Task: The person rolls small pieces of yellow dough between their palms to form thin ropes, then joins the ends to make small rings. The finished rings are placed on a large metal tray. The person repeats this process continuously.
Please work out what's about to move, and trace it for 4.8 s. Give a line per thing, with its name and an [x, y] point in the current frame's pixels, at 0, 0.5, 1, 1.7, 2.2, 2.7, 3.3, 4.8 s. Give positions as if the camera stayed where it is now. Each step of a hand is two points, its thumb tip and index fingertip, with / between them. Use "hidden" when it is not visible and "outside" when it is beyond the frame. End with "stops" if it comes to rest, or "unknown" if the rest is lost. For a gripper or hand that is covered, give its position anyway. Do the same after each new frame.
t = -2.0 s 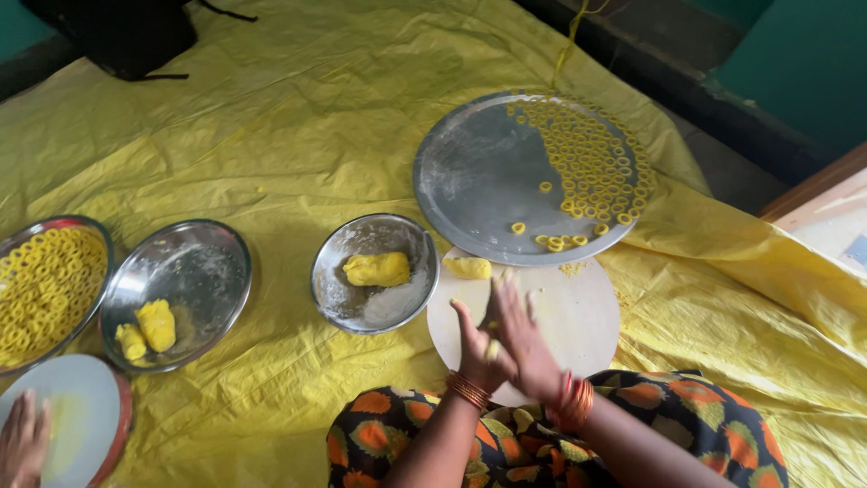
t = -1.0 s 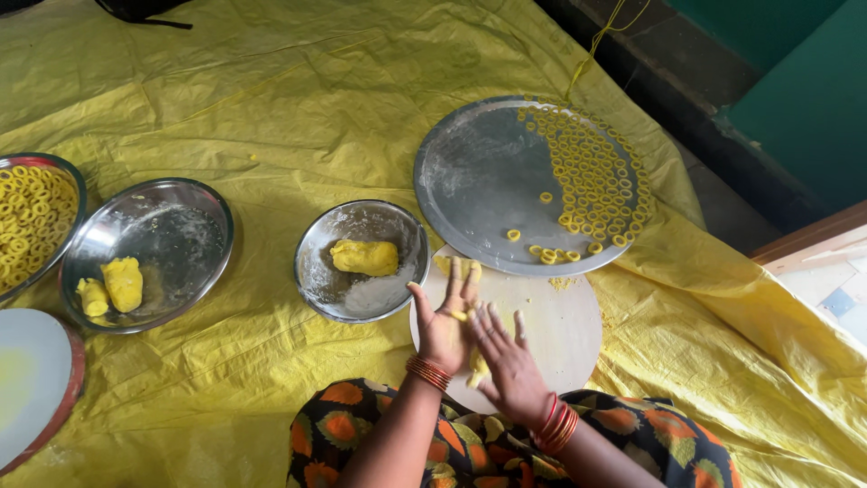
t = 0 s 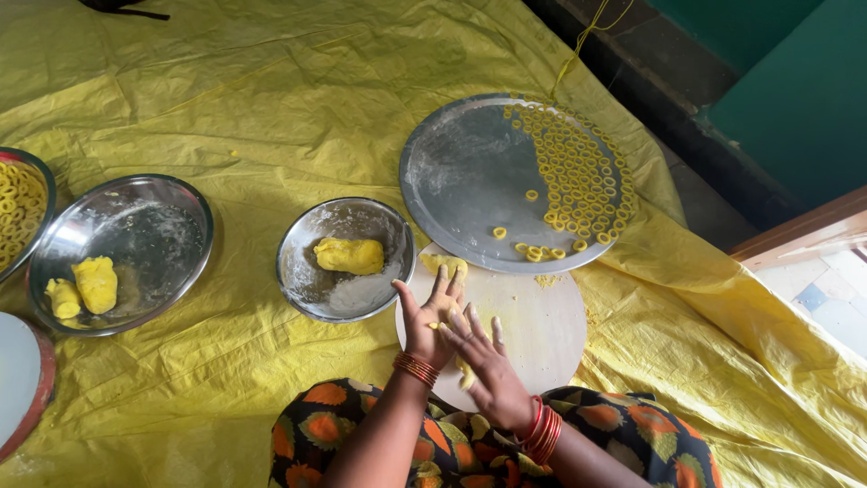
small yellow dough piece (rope/ring): [436, 327] [458, 319] [458, 330] [457, 339] [458, 342] [440, 336] [437, 336] [450, 307]
left hand: [388, 283]/[448, 260] [403, 281]/[468, 261] [405, 281]/[472, 260] [391, 282]/[449, 252] [399, 285]/[460, 257] [384, 281]/[448, 244] [385, 281]/[438, 242] [398, 285]/[461, 252]
right hand: [461, 376]/[450, 322] [464, 353]/[457, 318] [459, 365]/[468, 307] [440, 429]/[440, 349] [437, 429]/[437, 347] [467, 415]/[473, 337] [445, 429]/[446, 348] [440, 385]/[461, 306]

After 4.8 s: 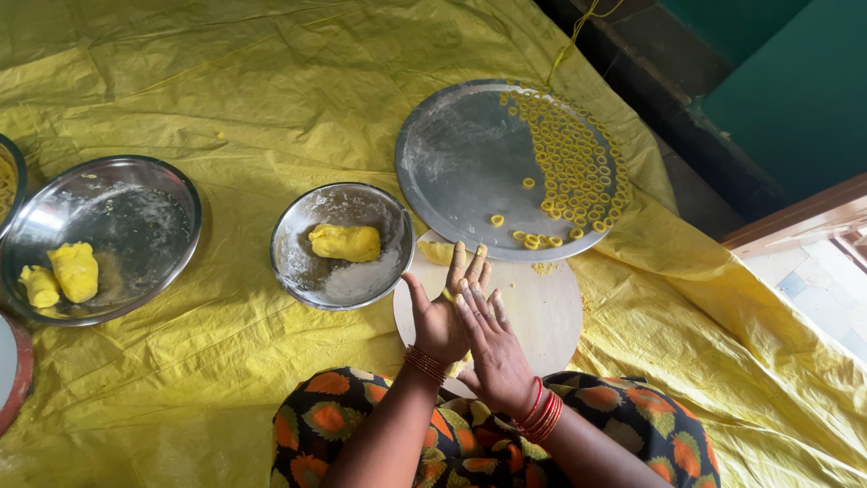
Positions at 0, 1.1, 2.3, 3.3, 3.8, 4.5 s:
small yellow dough piece (rope/ring): [451, 297] [466, 300] [485, 302] [494, 295] [495, 294] [496, 309]
left hand: [398, 273]/[463, 241] [407, 271]/[468, 242] [477, 309]/[485, 299] [473, 294]/[477, 286] [474, 294]/[477, 283] [485, 301]/[486, 295]
right hand: [441, 375]/[463, 296] [480, 330]/[491, 272] [506, 310]/[508, 299] [517, 308]/[513, 297] [519, 307]/[513, 294] [516, 304]/[517, 289]

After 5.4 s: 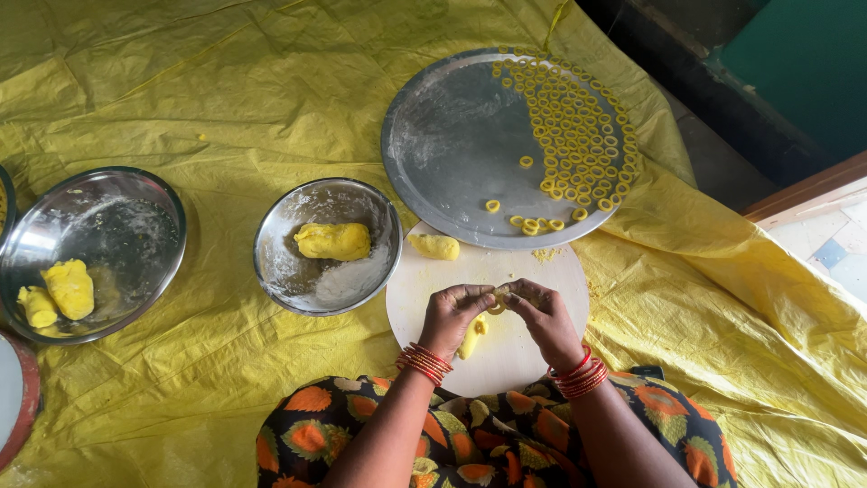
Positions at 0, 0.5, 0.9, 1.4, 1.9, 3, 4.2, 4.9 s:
left hand: [492, 299]/[493, 292] [486, 295]/[484, 293] [485, 295]/[484, 294] [482, 290]/[481, 282] [477, 286]/[481, 282] [483, 294]/[481, 284] [487, 292]/[482, 281] [487, 282]/[487, 268]

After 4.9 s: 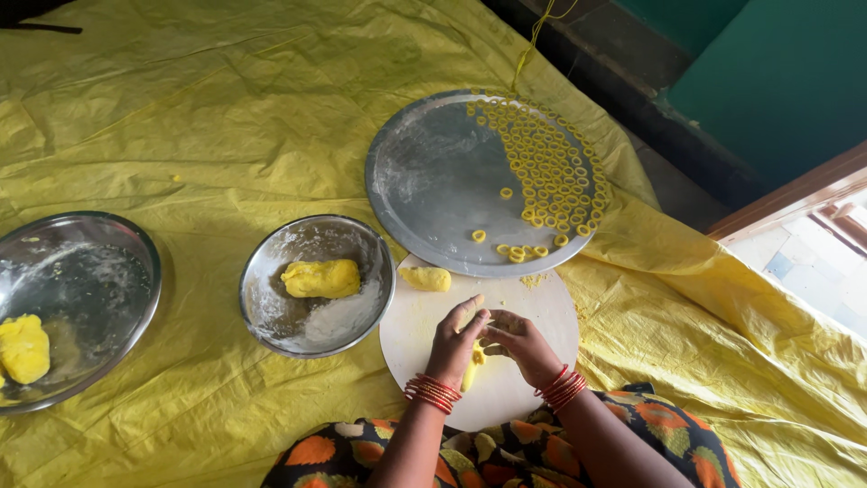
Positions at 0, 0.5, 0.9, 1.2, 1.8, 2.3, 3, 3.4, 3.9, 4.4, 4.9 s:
small yellow dough piece (rope/ring): [485, 323] [493, 260] [498, 221] stops
small yellow dough piece (thin rope): hidden hidden hidden hidden [482, 344] [482, 337] [490, 332] [491, 333] [488, 327] [496, 323] [501, 316]
left hand: [485, 313]/[482, 299] [480, 305]/[476, 292] [476, 302]/[472, 288] [464, 306]/[457, 288] [469, 318]/[459, 300] [476, 332]/[467, 315] [479, 331]/[481, 330] [479, 334]/[483, 336] [477, 332]/[477, 318] [468, 344]/[467, 339] [475, 364]/[466, 373]
right hand: [488, 329]/[482, 316] [523, 250]/[526, 235] [533, 277]/[534, 268] [518, 341]/[519, 325] [488, 349]/[479, 335] [483, 344]/[482, 326] [492, 346]/[493, 325] [492, 346]/[492, 328] [496, 334]/[496, 319] [504, 328]/[503, 316] [508, 319]/[505, 308]

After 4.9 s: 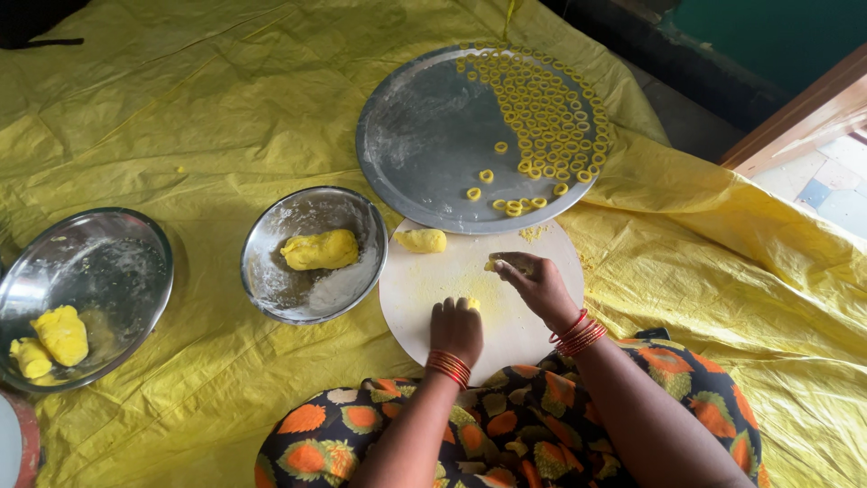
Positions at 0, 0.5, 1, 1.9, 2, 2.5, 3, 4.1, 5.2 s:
small yellow dough piece (thin rope): [492, 266] [503, 257] [492, 259] [474, 296] [471, 301] [467, 309] [424, 326] hidden [448, 304]
left hand: [474, 318]/[467, 327] [491, 353]/[470, 303] [485, 317]/[465, 284] [466, 304]/[489, 271] [434, 296]/[456, 253] [419, 298]/[441, 250] [364, 286]/[393, 237] [344, 277]/[387, 228] [386, 281]/[452, 246]
right hand: [497, 268]/[496, 258] [501, 267]/[506, 255] [495, 271]/[492, 250] [508, 261]/[517, 216] [454, 309]/[483, 249] [475, 338]/[482, 259] [440, 398]/[437, 306] [428, 420]/[419, 326] [451, 330]/[463, 249]

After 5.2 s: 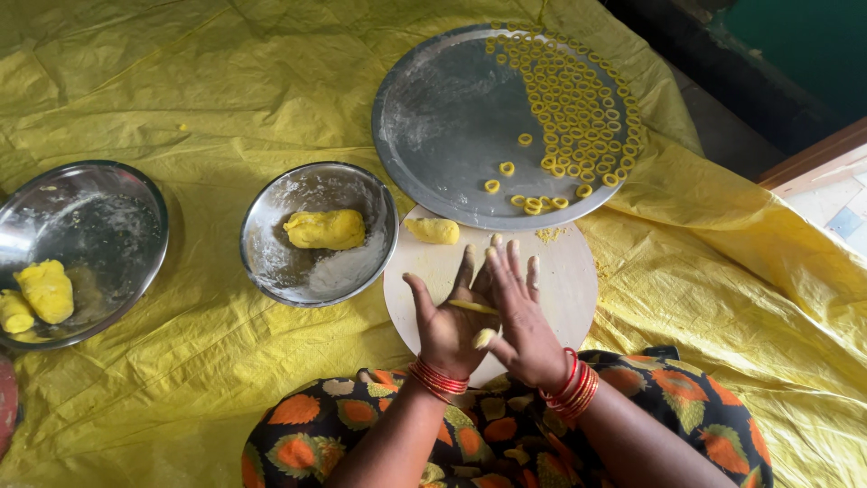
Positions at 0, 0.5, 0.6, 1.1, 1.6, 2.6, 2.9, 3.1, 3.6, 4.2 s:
small yellow dough piece (thin rope): [471, 306] [457, 299] [459, 297] [456, 302] [463, 306] [425, 313] [424, 318] [451, 312] [433, 316] [436, 309]
left hand: [406, 274]/[478, 244] [380, 266]/[453, 225] [383, 267]/[454, 226] [389, 264]/[456, 226] [402, 270]/[465, 237] [354, 266]/[413, 214] [356, 267]/[415, 212] [389, 275]/[448, 226] [374, 274]/[431, 221] [360, 269]/[426, 218]
right hand: [476, 337]/[494, 251] [486, 311]/[486, 292] [489, 308]/[487, 293] [482, 318]/[468, 302] [465, 368]/[471, 275] [502, 375]/[495, 279] [456, 422]/[449, 317] [462, 389]/[466, 289] [452, 410]/[450, 309] [452, 398]/[446, 303]

